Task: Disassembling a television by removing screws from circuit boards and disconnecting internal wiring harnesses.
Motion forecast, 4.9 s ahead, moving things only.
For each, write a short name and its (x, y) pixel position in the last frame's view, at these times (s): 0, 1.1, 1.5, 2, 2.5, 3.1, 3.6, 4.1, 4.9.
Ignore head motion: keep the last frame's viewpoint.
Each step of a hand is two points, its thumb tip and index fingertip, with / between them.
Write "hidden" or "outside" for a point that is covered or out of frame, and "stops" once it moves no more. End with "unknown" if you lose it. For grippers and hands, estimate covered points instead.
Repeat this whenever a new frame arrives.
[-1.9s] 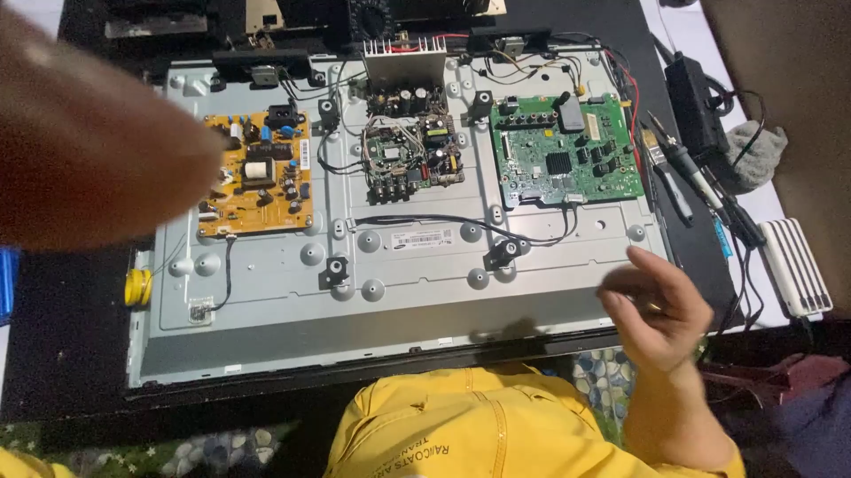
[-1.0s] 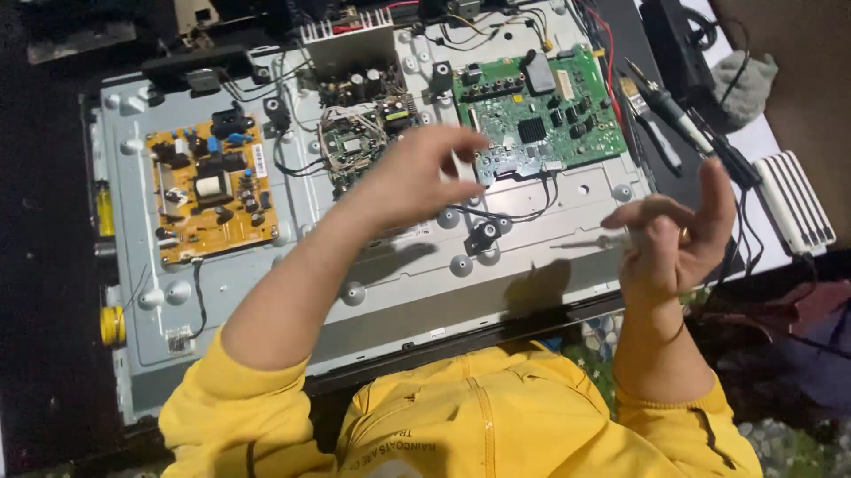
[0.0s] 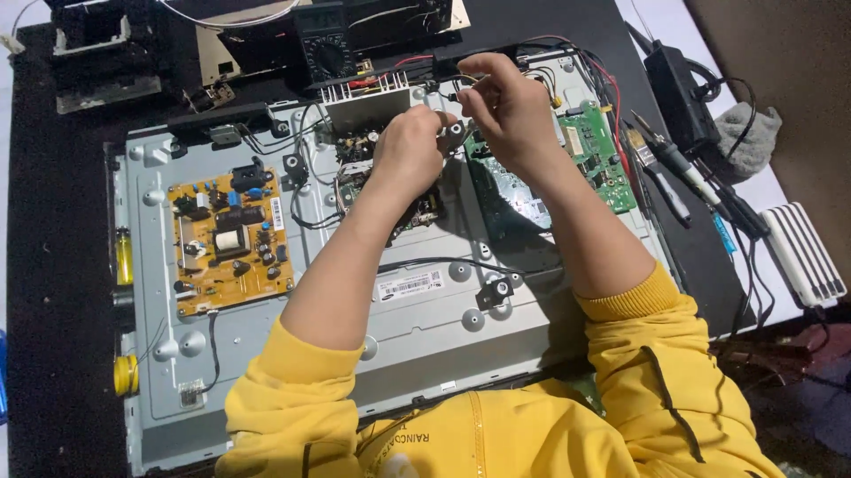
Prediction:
clear tester screwdriver with brass cap: (472, 96) (466, 106) (466, 105) (469, 99) (467, 97) (465, 95) (464, 91) (456, 100) (465, 88)
left hand: (426, 145)/(451, 121) (457, 140)/(462, 129) (457, 133)/(464, 132) (470, 127)/(468, 121) (471, 123)/(470, 124) (478, 126)/(478, 123) (460, 121)/(471, 98) (464, 120)/(473, 102) (479, 118)/(470, 93)
right hand: (464, 90)/(464, 68) (452, 88)/(457, 73) (470, 94)/(458, 82) (463, 104)/(459, 83) (462, 97)/(453, 90) (465, 80)/(478, 78) (466, 88)/(474, 77) (453, 105)/(452, 87) (453, 94)/(477, 83)

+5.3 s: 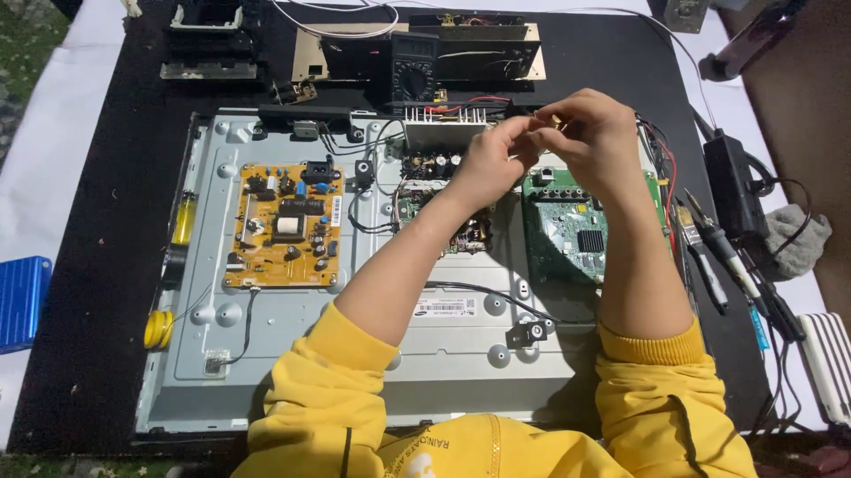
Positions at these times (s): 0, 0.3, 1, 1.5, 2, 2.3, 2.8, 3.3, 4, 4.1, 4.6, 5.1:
clear tester screwdriver with brass cap: (547, 130) (541, 132) (544, 129) (544, 136) (549, 141) (541, 146) (547, 151) (494, 201) (454, 223) (454, 224) (458, 229) (449, 236)
left hand: (550, 157)/(550, 133) (545, 156)/(545, 142) (544, 161)/(549, 147) (549, 159)/(550, 157) (556, 162)/(548, 149) (540, 161)/(544, 134) (424, 180)/(436, 180) (441, 221)/(442, 213) (435, 226)/(428, 237) (432, 225)/(431, 237) (434, 226)/(437, 233) (436, 236)/(429, 242)
right hand: (537, 131)/(541, 113) (528, 143)/(538, 124) (544, 137)/(547, 123) (539, 144)/(545, 123) (553, 132)/(562, 126) (542, 128)/(557, 131) (529, 148)/(538, 139) (478, 190)/(468, 192) (452, 239)/(452, 223) (446, 238)/(448, 225) (461, 241)/(463, 234) (458, 239)/(457, 235)

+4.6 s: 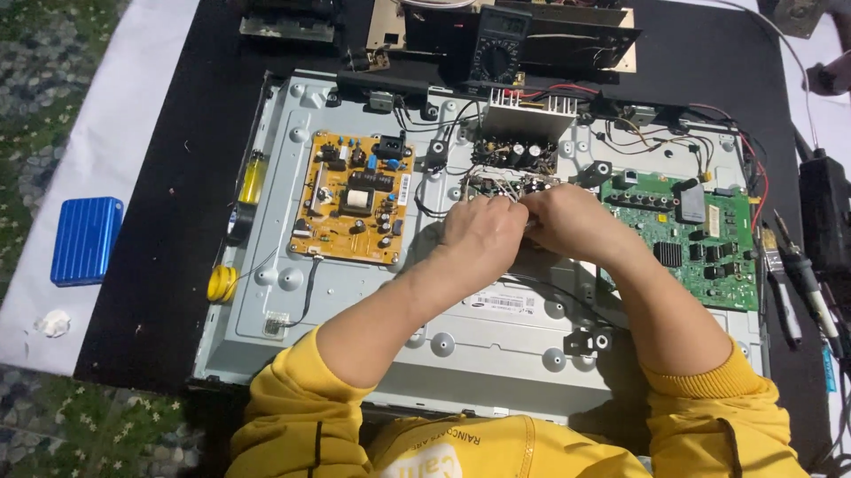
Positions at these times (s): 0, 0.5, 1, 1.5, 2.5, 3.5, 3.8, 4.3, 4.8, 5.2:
clear tester screwdriver with brass cap: (529, 220) (518, 226) (530, 220) (518, 223) (532, 196) (514, 193) (536, 180) (525, 187) (523, 201) (626, 190)
white wire harness: (500, 186) (497, 185) (506, 185) (513, 189) (517, 190) (508, 181) (511, 173) (504, 162) (489, 179) (476, 165)
left hand: (510, 215)/(511, 223) (507, 225)/(498, 230) (516, 233)/(515, 223) (501, 238)/(505, 226) (515, 211)/(508, 196) (498, 203)/(492, 208) (499, 174)/(481, 192) (472, 160)/(499, 135) (497, 210)/(523, 173) (450, 152)/(476, 153)
right hand: (530, 233)/(534, 227) (527, 231)/(526, 227) (526, 229)/(529, 220) (522, 230)/(522, 226) (533, 203)/(535, 193) (526, 185)/(533, 192) (539, 185)/(548, 169) (532, 192)/(529, 180) (515, 206)/(495, 184) (623, 160)/(588, 163)

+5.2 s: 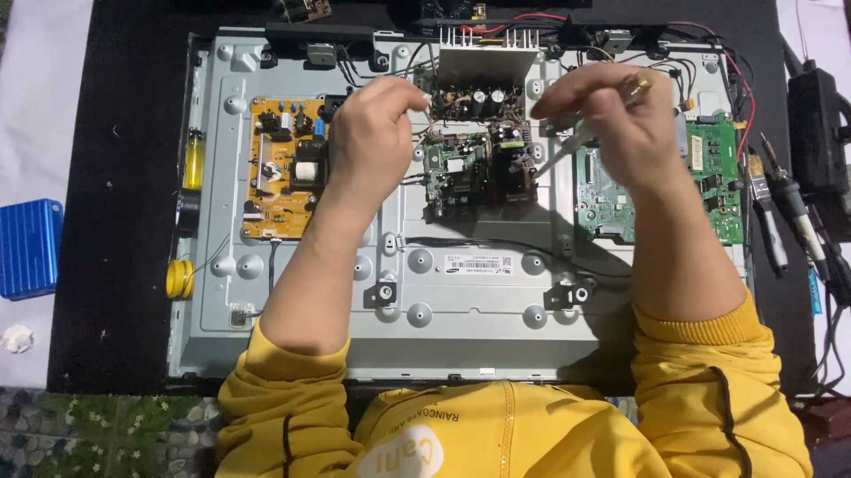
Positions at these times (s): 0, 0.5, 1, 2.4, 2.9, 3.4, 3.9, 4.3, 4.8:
clear tester screwdriver with brass cap: (588, 130) (583, 122) (603, 94) (550, 128) (562, 87) (456, 46) (466, 15) outside (450, 30)
white wire harness: (425, 119) (420, 102) (416, 94) (427, 64) (427, 64) hidden hidden hidden hidden
left hand: (395, 107)/(424, 105) (437, 111)/(417, 122) (383, 94)/(413, 76) (438, 142)/(421, 87) (430, 135)/(426, 91) (414, 113)/(427, 76) (442, 106)/(459, 86) (446, 73)/(436, 77) (400, 93)/(428, 60)
right hand: (580, 95)/(546, 104) (583, 91)/(551, 94) (602, 74)/(567, 82) (523, 127)/(530, 129) (544, 93)/(552, 74) (464, 54)/(459, 37) (459, 20)/outside (498, 7)/outside (448, 38)/(446, 13)

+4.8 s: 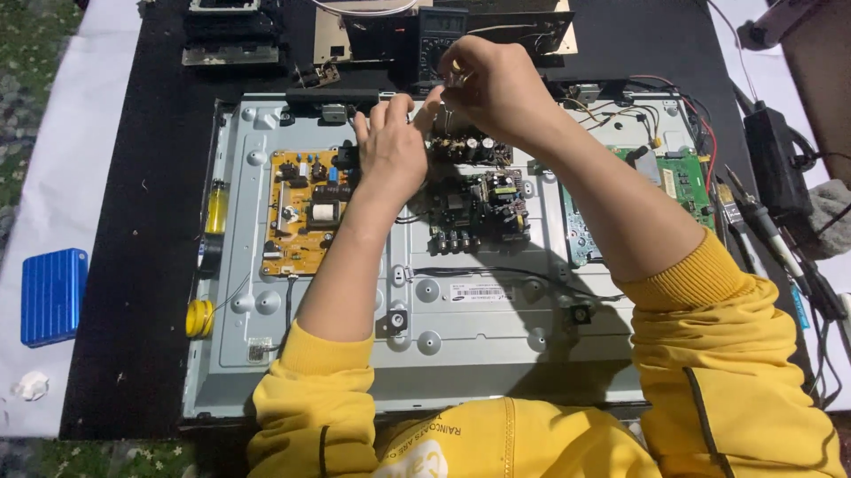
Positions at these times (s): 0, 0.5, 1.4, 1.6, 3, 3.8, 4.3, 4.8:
clear tester screwdriver with brass cap: (449, 88) (443, 98) (446, 96) (482, 72) (483, 91) (502, 85) (531, 77) (524, 90)
left hand: (406, 140)/(429, 112) (409, 139)/(432, 110) (415, 137)/(432, 120) (412, 132)/(442, 101) (400, 149)/(440, 100) (404, 151)/(449, 95) stops
right hand: (447, 94)/(446, 75) (429, 111)/(461, 97) (429, 111)/(453, 86) (464, 71)/(476, 66) (468, 98)/(479, 93) (485, 82)/(506, 97) (510, 85)/(514, 84) (500, 89)/(527, 101)

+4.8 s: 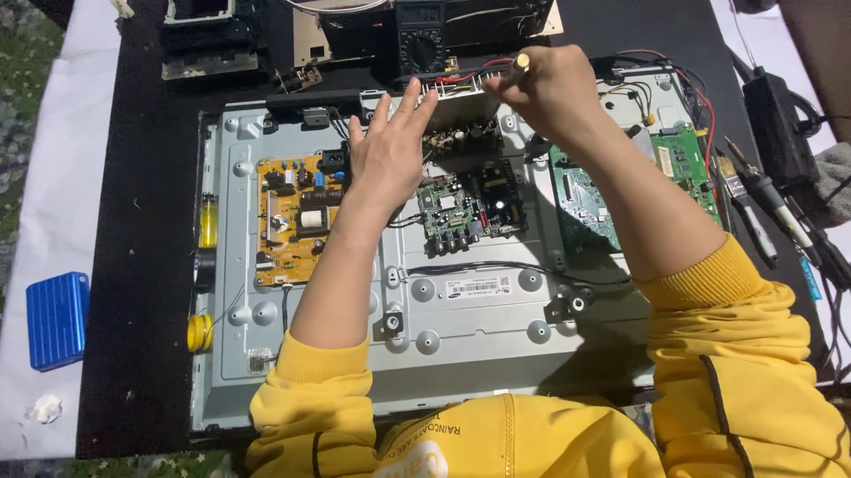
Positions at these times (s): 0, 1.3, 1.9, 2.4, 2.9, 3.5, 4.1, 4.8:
clear tester screwdriver with brass cap: (511, 80) (486, 172) (494, 167) (508, 157) (532, 151) (526, 156) (546, 149) (557, 154)
left hand: (403, 144)/(433, 91) (431, 161)/(434, 91) (431, 162)/(434, 91) (430, 162)/(433, 91) (432, 162)/(433, 90) (433, 163)/(435, 90) (432, 162)/(435, 90) (445, 175)/(433, 92)
right hand: (485, 81)/(515, 90) (488, 185)/(488, 185) (495, 177)/(494, 175) (502, 158)/(505, 153) (521, 153)/(524, 147) (516, 158)/(524, 153) (524, 158)/(546, 144) (551, 159)/(556, 151)

